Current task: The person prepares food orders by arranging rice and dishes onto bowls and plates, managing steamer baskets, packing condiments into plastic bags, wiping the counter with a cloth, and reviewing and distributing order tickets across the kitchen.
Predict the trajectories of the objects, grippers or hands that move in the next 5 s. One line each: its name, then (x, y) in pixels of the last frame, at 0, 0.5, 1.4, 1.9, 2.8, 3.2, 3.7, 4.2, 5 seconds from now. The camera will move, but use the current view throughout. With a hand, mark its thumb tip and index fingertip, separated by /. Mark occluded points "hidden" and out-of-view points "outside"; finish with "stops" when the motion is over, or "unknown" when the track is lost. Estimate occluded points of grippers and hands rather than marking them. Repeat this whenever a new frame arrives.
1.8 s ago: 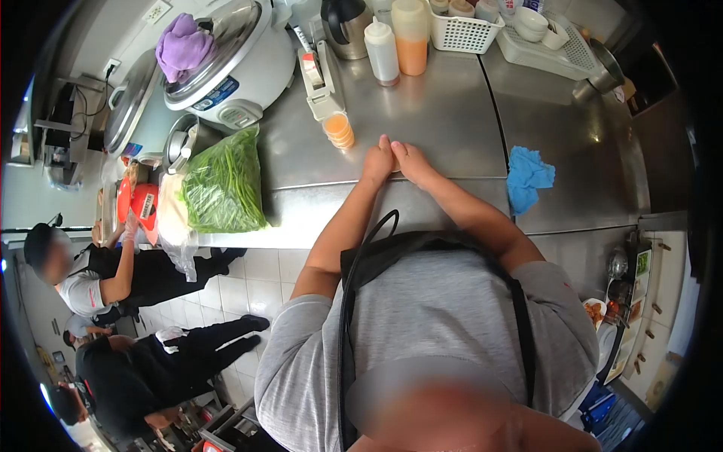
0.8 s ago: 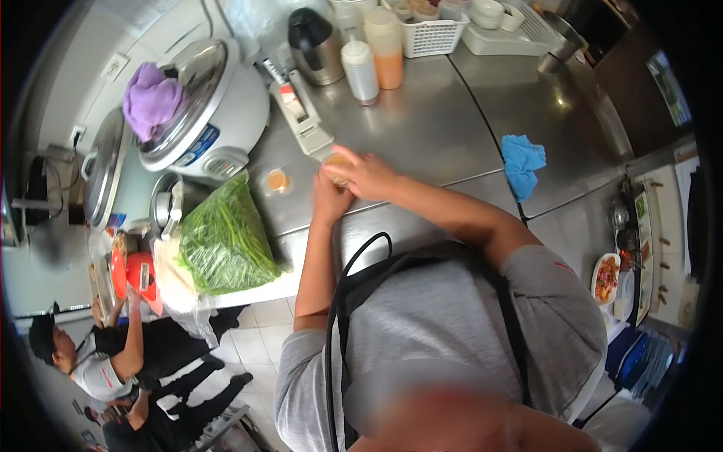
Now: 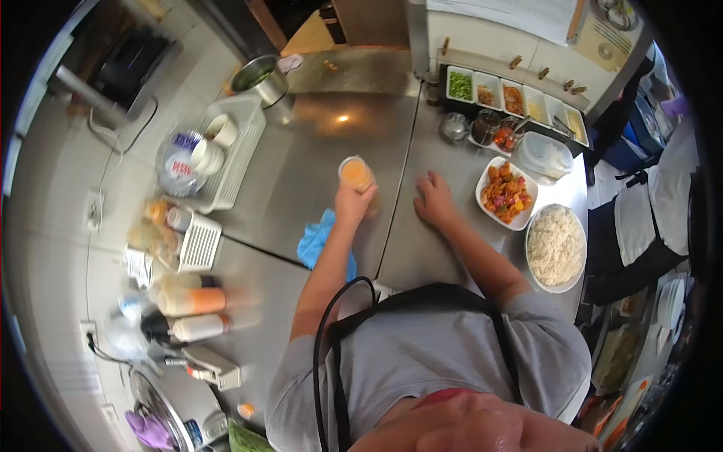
stack of orange sauce cups: (357, 176) (428, 96) stops
blue cloth: (321, 244) (321, 244) (327, 255) (320, 252) (337, 356) (314, 352) (307, 255) (299, 267) (306, 272)
white square bowl of stir-fry: (506, 193) (506, 193) (506, 193) (505, 186) (299, 277) (263, 310) (263, 310) (260, 313) (268, 326)
left hand: (373, 187)/(361, 176) (435, 113)/(423, 100) (349, 248)/(336, 231) (345, 252)/(332, 238) (327, 343)/(325, 345) (280, 351)/(283, 344) (249, 351)/(248, 349) (279, 328)/(277, 323) (275, 354)/(275, 347)
right hand: (417, 199)/(416, 181) (425, 198)/(425, 187) (428, 234)/(428, 227) (499, 204)/(489, 204) (319, 294)/(316, 299) (299, 362)/(302, 357) (286, 266)/(293, 256) (307, 296)/(295, 288) (328, 253)/(332, 250)

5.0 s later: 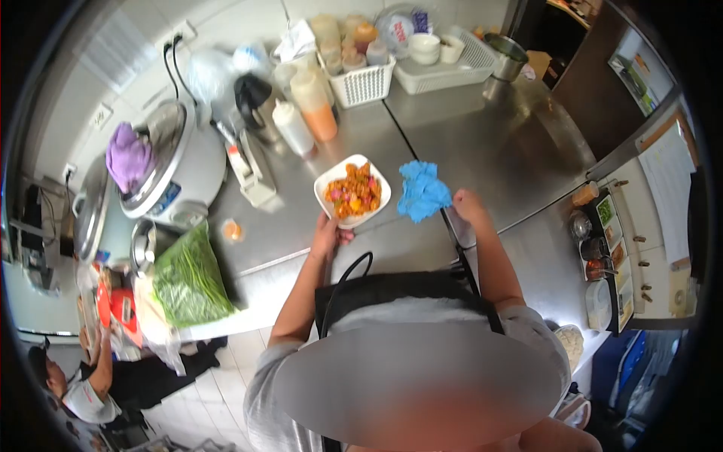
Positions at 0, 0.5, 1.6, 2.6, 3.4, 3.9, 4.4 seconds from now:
blue cloth: (423, 191) (429, 182) (396, 172) (467, 260) (403, 210) (405, 186) (414, 202)
white square bowl of stir-fry: (352, 191) (352, 191) (353, 194) (351, 194) (353, 200) (363, 202) (372, 208)
left hand: (337, 215)/(339, 210) (339, 218)/(339, 212) (335, 220)/(340, 210) (324, 155)/(326, 150) (322, 195)/(328, 192) (339, 219)/(343, 211) (344, 222)/(342, 207)
right hand: (454, 198)/(456, 200) (454, 172)/(458, 168) (374, 150)/(374, 148) (474, 257)/(458, 258) (408, 204)/(401, 194) (397, 163)/(392, 157) (405, 188)/(411, 179)

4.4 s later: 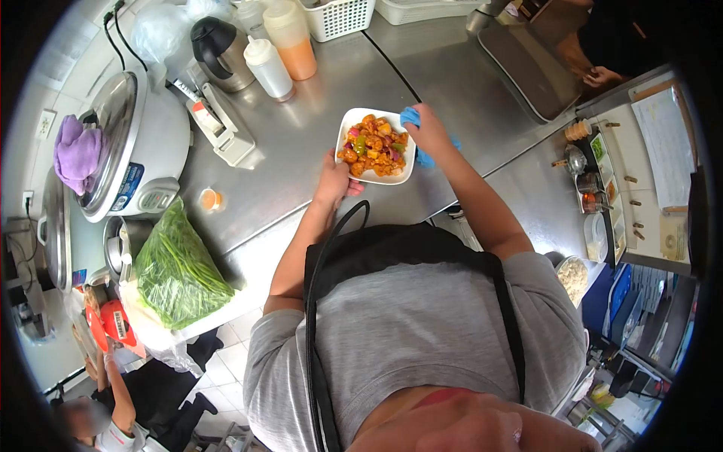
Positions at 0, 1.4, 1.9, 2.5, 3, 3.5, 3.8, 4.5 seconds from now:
blue cloth: (423, 136) (436, 171) (447, 144) (401, 176) (450, 173) stops
white square bowl of stir-fry: (375, 146) (376, 133) (378, 132) (389, 131) (483, 128) (543, 179) stops
left hand: (345, 166)/(337, 149) (354, 161)/(341, 146) (359, 162)/(348, 146) (365, 163)/(371, 165) (452, 144)/(449, 130) (522, 179)/(519, 163) stops
right hand: (409, 122)/(414, 112) (424, 154)/(414, 154) (441, 149)/(440, 138) (400, 137)/(369, 146) (601, 162)/(600, 159) (612, 202)/(609, 201) (625, 205)/(624, 202) (616, 200)/(615, 200)

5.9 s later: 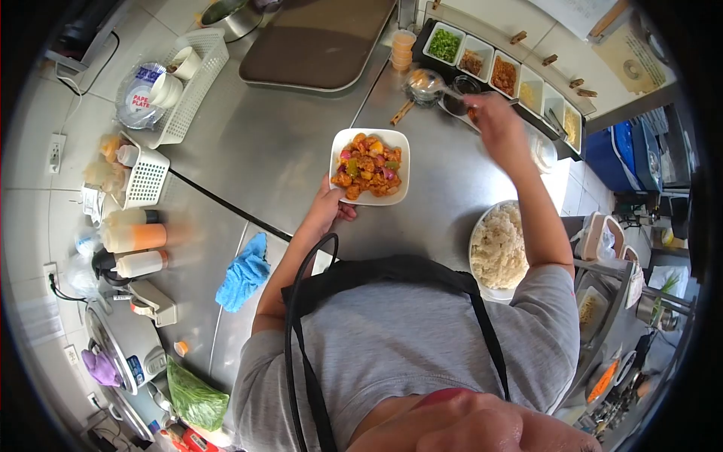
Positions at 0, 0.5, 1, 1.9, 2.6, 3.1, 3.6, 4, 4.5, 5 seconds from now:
white square bowl of stir-fry: (369, 166) (358, 165) (349, 161) (355, 167) (347, 166) (330, 156) (320, 143) (324, 142) (347, 137) (358, 128)
metal spoon: (441, 90) (520, 67) (504, 67) (561, 214) (568, 182) (467, 67) hidden hidden hidden hidden
wooden clothespin: (402, 112) (402, 112) (402, 112) (402, 112) (402, 112) (402, 112) (439, 63) (555, 52) hidden hidden
left hand: (344, 190)/(340, 173) (326, 188)/(322, 173) (320, 190)/(319, 176) (315, 183)/(320, 176) (316, 184)/(321, 175) (306, 184)/(301, 166) (298, 175)/(294, 159) (303, 174)/(298, 159) (330, 160)/(323, 144) unknown
right hand: (482, 113)/(467, 101) (534, 83)/(530, 77) (515, 76)/(517, 80) (573, 243)/(568, 238) (573, 215)/(571, 208) (478, 71)/(468, 62) (453, 75)/(449, 70) (565, 52)/(560, 47) (504, 18)/(503, 4) outside

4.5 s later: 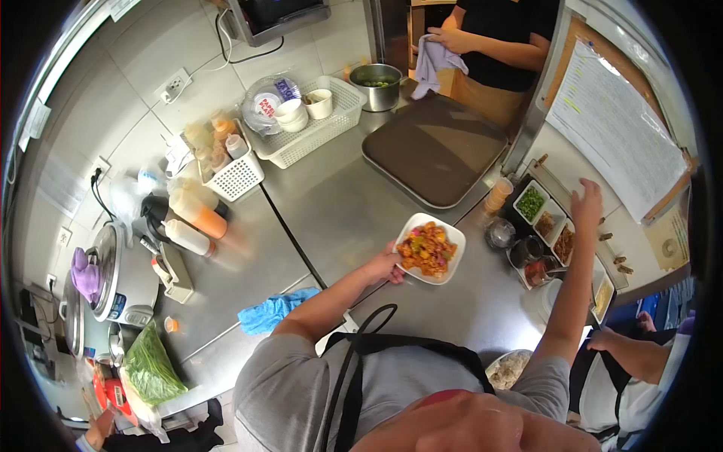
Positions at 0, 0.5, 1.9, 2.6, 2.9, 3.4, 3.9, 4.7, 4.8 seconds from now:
white order ticket: hidden hidden outside (164, 210) (175, 315) outside outside hidden hidden
white order ticket: hidden hidden (262, 41) (144, 194) (164, 321) (176, 447) outside hidden hidden
left hand: (404, 259)/(402, 243) outside (84, 58)/(87, 60) (146, 239)/(172, 211) (185, 327)/(186, 318) outside/(195, 451) outside unknown
right hand: (579, 192)/(583, 180) (575, 159)/(575, 148) (289, 1)/(285, 9) (171, 203)/(171, 198) (180, 318)/(168, 294) (180, 448)/(181, 444) outside unknown

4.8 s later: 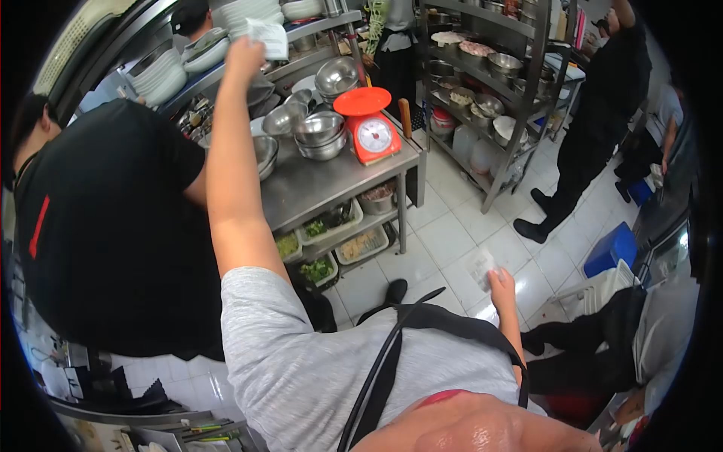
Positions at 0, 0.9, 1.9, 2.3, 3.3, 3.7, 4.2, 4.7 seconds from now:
white order ticket: (268, 40) outside hidden hidden hidden hidden hidden hidden
white order ticket: (482, 268) (447, 183) (558, 174) (600, 167) (664, 202) (658, 181) (624, 116) (586, 47)
left hand: (259, 45)/(257, 46) outside (464, 7)/(464, 1) (595, 157)/(591, 164) (634, 162)/(634, 163) (623, 144)/(621, 144) (601, 116)/(599, 117) (580, 106)/(577, 106)
right hand: (490, 273)/(488, 274) (455, 183)/(453, 186) (563, 179)/(558, 181) (603, 175)/(597, 172) (664, 209)/(662, 208) (658, 186)/(657, 184) (629, 122)/(626, 121) (590, 54)/(588, 52)

